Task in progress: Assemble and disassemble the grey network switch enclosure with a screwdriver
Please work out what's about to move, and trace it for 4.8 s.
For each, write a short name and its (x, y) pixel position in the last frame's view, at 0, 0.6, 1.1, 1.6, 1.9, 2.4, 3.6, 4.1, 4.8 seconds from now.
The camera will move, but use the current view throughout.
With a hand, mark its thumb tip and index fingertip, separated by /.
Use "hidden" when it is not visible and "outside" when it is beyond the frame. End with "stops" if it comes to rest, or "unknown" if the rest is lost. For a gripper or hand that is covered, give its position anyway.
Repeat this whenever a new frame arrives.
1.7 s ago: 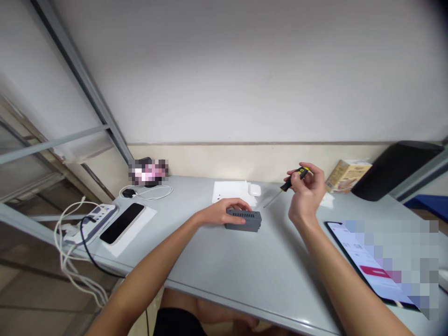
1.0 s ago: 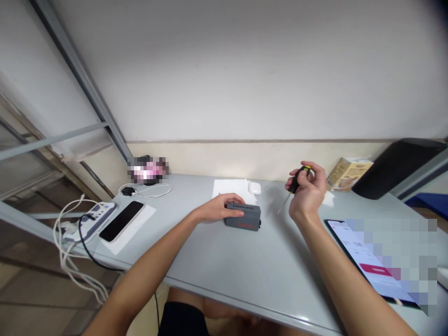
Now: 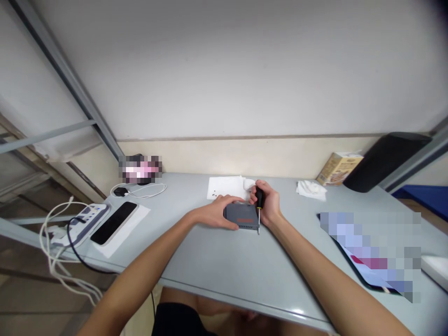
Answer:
black and yellow screwdriver: (259, 204) (253, 211) (264, 215) (262, 197) (242, 196) (244, 194) (257, 188) (254, 188) (245, 191)
grey switch base with green circuit board: (241, 218) (241, 218) (234, 216) stops
grey switch cover with red lettering: (242, 215) (246, 216) (253, 217) (269, 216) stops
left hand: (239, 231)/(246, 202) (246, 233)/(247, 212) (232, 218)/(240, 203) (220, 207)/(230, 202) (219, 198)/(226, 197) (224, 200)/(229, 202) (223, 191)/(226, 190) (221, 193)/(225, 193) (220, 193)/(226, 198)
right hand: (257, 181)/(260, 186) (235, 189)/(239, 192) (239, 194)/(244, 196) (257, 173)/(261, 176) (236, 187)/(249, 183) (242, 184)/(255, 180) (259, 177)/(275, 179) (255, 177)/(272, 179) (240, 184)/(255, 179)

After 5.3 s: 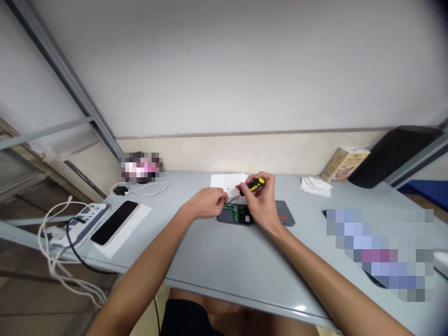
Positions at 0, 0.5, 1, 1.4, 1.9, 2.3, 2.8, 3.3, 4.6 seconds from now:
black and yellow screwdriver: (245, 190) (244, 191) (242, 192) (232, 185) stops
right hand: (241, 185)/(255, 179) (238, 187)/(250, 180) (237, 187)/(247, 180) (232, 175)/(227, 172) (234, 175)/(226, 174) (236, 177)/(229, 171) (233, 177)/(229, 169) (233, 174)/(229, 171) (235, 175)/(235, 170)

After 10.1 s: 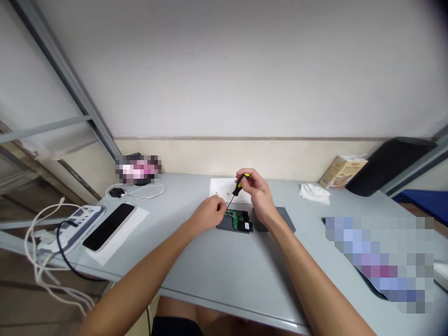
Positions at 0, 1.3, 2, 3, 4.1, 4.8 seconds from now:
right hand: (239, 178)/(238, 175) (237, 179)/(234, 175) (232, 183)/(231, 175) (236, 182)/(232, 172) (233, 185)/(234, 175) (231, 186)/(232, 177)

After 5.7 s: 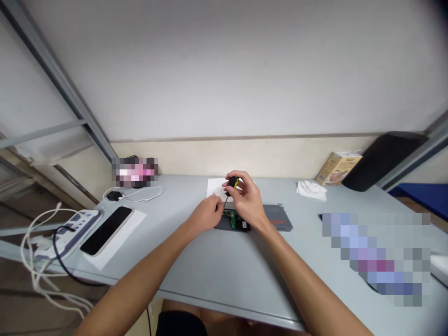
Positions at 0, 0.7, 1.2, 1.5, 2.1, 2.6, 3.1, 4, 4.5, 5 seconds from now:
right hand: (227, 186)/(227, 177) (226, 185)/(227, 177) (227, 185)/(228, 177) (227, 185)/(229, 176) (228, 184)/(229, 174) (229, 185)/(227, 175) (228, 185)/(229, 174) (232, 180)/(229, 174) (235, 178)/(232, 174) (230, 179)/(231, 177)

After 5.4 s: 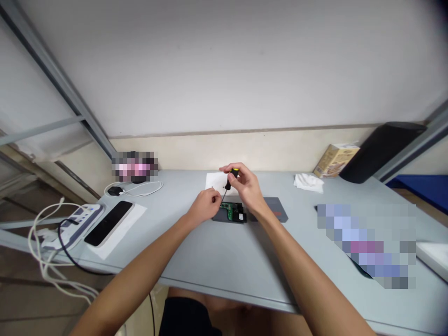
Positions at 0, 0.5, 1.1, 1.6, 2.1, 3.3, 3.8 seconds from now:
right hand: (226, 176)/(226, 172) (231, 172)/(229, 170) (231, 174)/(231, 169) (233, 173)/(231, 166) (234, 172)/(231, 167) (230, 172)/(229, 165) (236, 168)/(233, 166)

